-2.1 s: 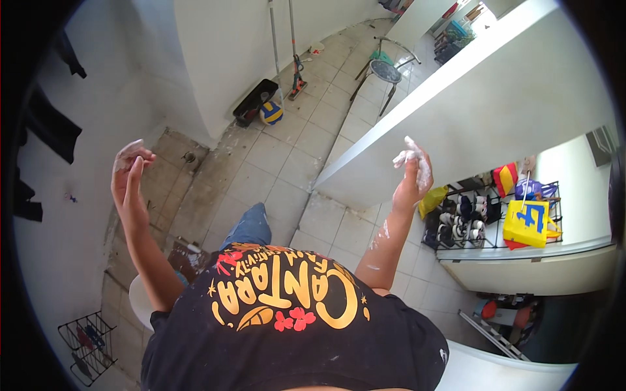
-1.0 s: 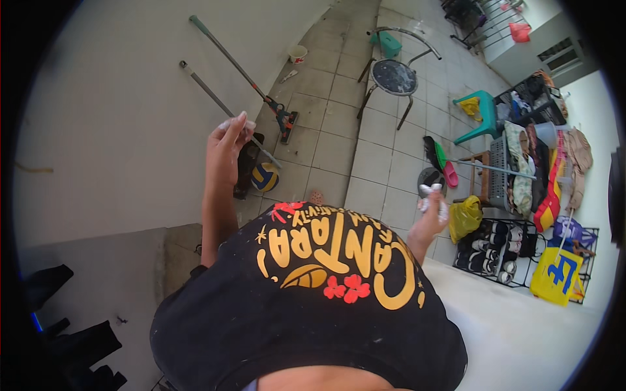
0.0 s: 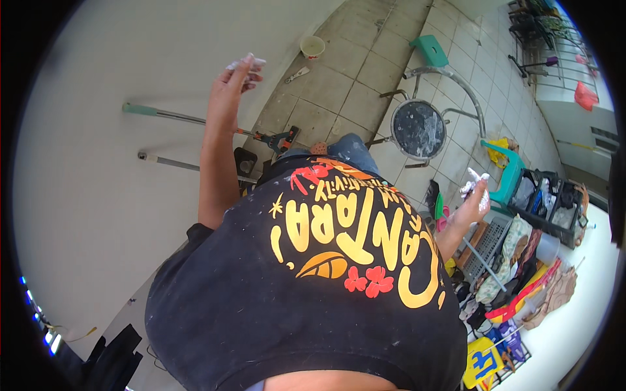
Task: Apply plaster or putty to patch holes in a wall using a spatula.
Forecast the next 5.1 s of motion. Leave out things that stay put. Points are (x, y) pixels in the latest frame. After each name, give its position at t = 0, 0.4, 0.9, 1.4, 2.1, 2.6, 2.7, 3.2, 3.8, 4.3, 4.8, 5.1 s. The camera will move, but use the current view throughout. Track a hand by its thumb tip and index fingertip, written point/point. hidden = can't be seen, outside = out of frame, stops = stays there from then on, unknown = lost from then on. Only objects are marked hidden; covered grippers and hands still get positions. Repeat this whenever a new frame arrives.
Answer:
white plastic mixing tub: (312, 47) (312, 47) (312, 47) (315, 48) outside (313, 8) (304, 30) (296, 181) (302, 278) (281, 359) (256, 373) (248, 377)
plaster-covered putty knife: (297, 74) (297, 74) (297, 74) (296, 75) (296, 37) (286, 101) (295, 125) (354, 264) (348, 292) (317, 366) (285, 376) (274, 382)
left hand: (245, 59)/(254, 62) (265, 35)/(268, 42) (306, 90)/(300, 88) (292, 88)/(288, 84) (304, 53)/(291, 60) (312, 106)/(310, 123) (320, 126)/(320, 142) (364, 245)/(373, 249) (343, 289)/(340, 278) (303, 346)/(297, 346) (278, 363)/(272, 360) (271, 373)/(261, 367)
right hand: (484, 176)/(472, 169) (424, 35)/(419, 40) (342, 67)/(350, 66) (324, 54)/(324, 56) outside (333, 8)/(328, 9) (324, 20)/(318, 22) (304, 151)/(301, 151) (295, 265)/(293, 259) (272, 353)/(270, 349) (248, 373)/(249, 367) (239, 377)/(241, 371)

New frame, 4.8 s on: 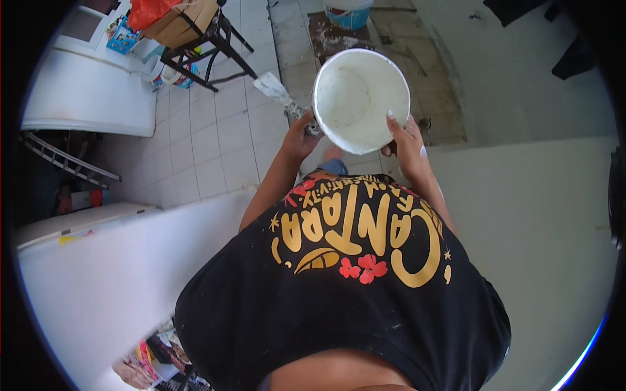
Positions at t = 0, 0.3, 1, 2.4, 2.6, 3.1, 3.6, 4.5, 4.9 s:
white plastic mixing tub: (361, 101) (356, 61) (371, 8) (244, 9) (243, 10) outside outside outside outside
plaster-covered putty knife: (282, 98) (284, 51) outside (214, 13) (213, 15) outside outside outside outside
left hand: (311, 114)/(320, 107) (300, 70)/(319, 64) (317, 12)/(326, 20) (234, 25)/(235, 27) (233, 25)/(234, 28) (239, 7)/(239, 11) outside outside outside
right hand: (390, 115)/(383, 114) (383, 66)/(376, 71) (390, 16)/(399, 13) outside outside (350, 25)/(357, 29) outside/(334, 1) outside/(344, 3) (342, 18)/(349, 18)

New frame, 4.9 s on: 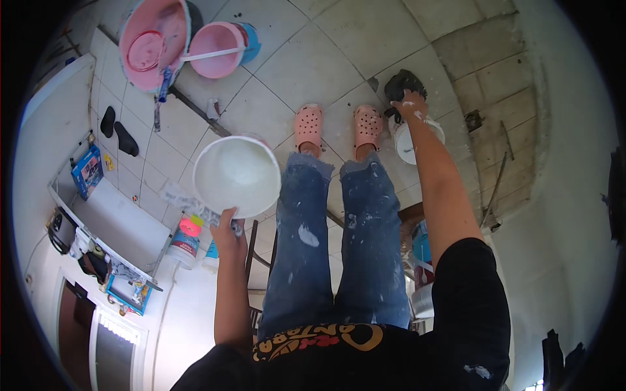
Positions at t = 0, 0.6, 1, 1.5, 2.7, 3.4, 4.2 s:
white plastic mixing tub: (237, 176) (264, 195) (243, 210) (235, 213) hidden hidden hidden
plaster-covered putty knife: (194, 204) (196, 224) (196, 240) (195, 248) hidden hidden hidden
black plastic bag: (404, 88) (410, 96) (396, 85) (428, 94) hidden hidden hidden
left hand: (233, 209)/(224, 199) (251, 238)/(240, 220) (242, 245)/(233, 232) (232, 253)/(228, 239) outside outside outside
right hand: (396, 102)/(406, 92) (436, 104)/(432, 109) (388, 93)/(400, 87) (436, 105)/(435, 99) unknown

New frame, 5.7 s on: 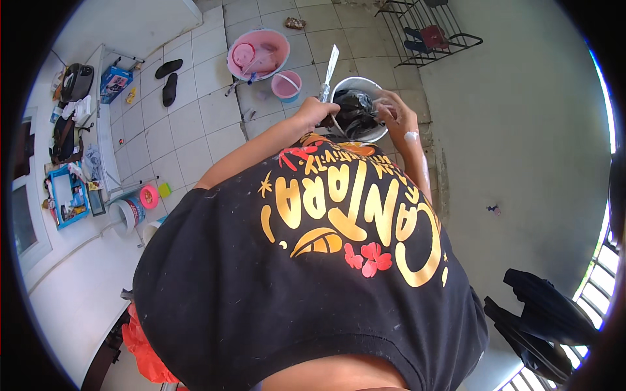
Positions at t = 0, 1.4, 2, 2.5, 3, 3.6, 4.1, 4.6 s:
white plastic mixing tub: (359, 109) (354, 111) (360, 119) (363, 122) (364, 125) (365, 122) (373, 125) (368, 121)
plaster-covered putty knife: (330, 72) (385, 96) (340, 85) (364, 76) (350, 69) (355, 85) (348, 81) (339, 79)
black plastic bag: (356, 111) (356, 131) (357, 133) (360, 129) (363, 136) (363, 137) (371, 125) (371, 125)
left hand: (337, 108)/(334, 111) (367, 123)/(351, 112) (334, 122)/(325, 120) (362, 106)/(335, 106) (353, 110)/(348, 106) (350, 115)/(344, 113) (347, 117)/(345, 117) (344, 115)/(339, 116)
right hand: (380, 109)/(376, 100) (367, 125)/(370, 122) (381, 136)/(380, 137) (380, 133)/(379, 136) (389, 133)/(385, 139) (391, 133)/(387, 139) (407, 130)/(411, 122) (383, 149)/(381, 141)

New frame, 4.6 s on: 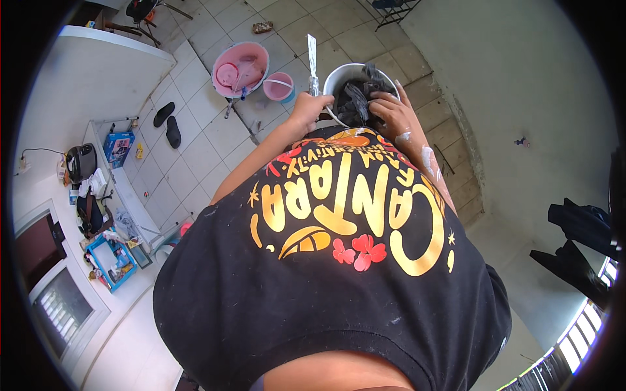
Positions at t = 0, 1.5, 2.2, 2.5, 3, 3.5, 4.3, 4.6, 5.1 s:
white plastic mixing tub: (358, 96) (343, 88) (344, 89) (345, 88) (342, 88) (367, 140) (396, 186) (392, 195) (375, 189)
plaster-covered putty knife: (313, 66) (309, 62) (307, 61) (305, 61) (311, 61) (367, 99) (399, 146) (393, 158) (370, 155)
black plastic bag: (360, 100) (356, 90) (356, 87) (360, 86) (360, 95) (398, 155) (414, 270) (398, 253) (404, 230)
white bag of plaster powder: hidden hidden (410, 64) (451, 77) (376, 118) (397, 178) (412, 289) (397, 263) (389, 242)
left hand: (332, 99)/(328, 101) (327, 92)/(326, 95) (328, 92)/(323, 92) (325, 91)/(322, 93) (323, 94)/(320, 93) (355, 128)/(353, 127) (386, 173)/(383, 170) (382, 186)/(379, 181) (363, 186)/(361, 178)
right hand: (381, 119)/(375, 112) (375, 94)/(368, 88) (445, 52)/(441, 32) (493, 71)/(486, 50) (355, 119)/(392, 101) (394, 167)/(399, 170) (413, 278)/(410, 281) (397, 256)/(396, 258) (397, 235)/(401, 237)

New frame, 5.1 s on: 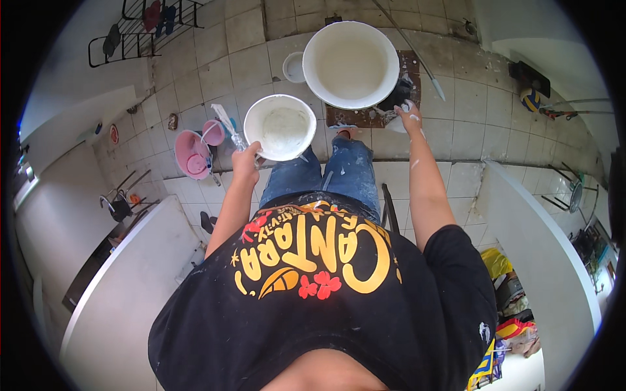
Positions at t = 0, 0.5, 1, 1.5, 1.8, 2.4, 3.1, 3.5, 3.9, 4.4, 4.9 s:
white plastic mixing tub: (280, 127) (301, 113) (274, 110) (273, 104) (274, 103) (279, 112) (283, 102) (284, 102) (280, 104) (275, 109) (276, 103)
plaster-covered putty knife: (230, 127) (250, 102) (222, 102) (222, 92) (224, 88) (228, 89) (235, 83) (237, 83) (231, 86) (225, 91) (220, 88)
white bag of plaster powder: (399, 121) (374, 119) (320, 98) (312, 102) (296, 118) (325, 110) (315, 113) (283, 113) (272, 122) (270, 124) (266, 127)
left hand: (260, 145)/(257, 140) (277, 129)/(277, 124) (255, 129)/(256, 127) (250, 123)/(252, 123) (249, 121)/(254, 119) (252, 125)/(254, 119) (257, 117)/(260, 117) (259, 116)/(262, 117) (255, 118)/(260, 115) (252, 124)/(256, 117) (249, 121)/(250, 107)
right hand: (395, 107)/(406, 102) (355, 102)/(373, 74) (284, 120)/(275, 102) (289, 124)/(294, 107) (298, 121)/(284, 105) (318, 112)/(346, 88) (331, 98)/(344, 83) (290, 101)/(307, 78) (278, 111)/(282, 88) (278, 109)/(283, 84) (284, 115)/(271, 99)

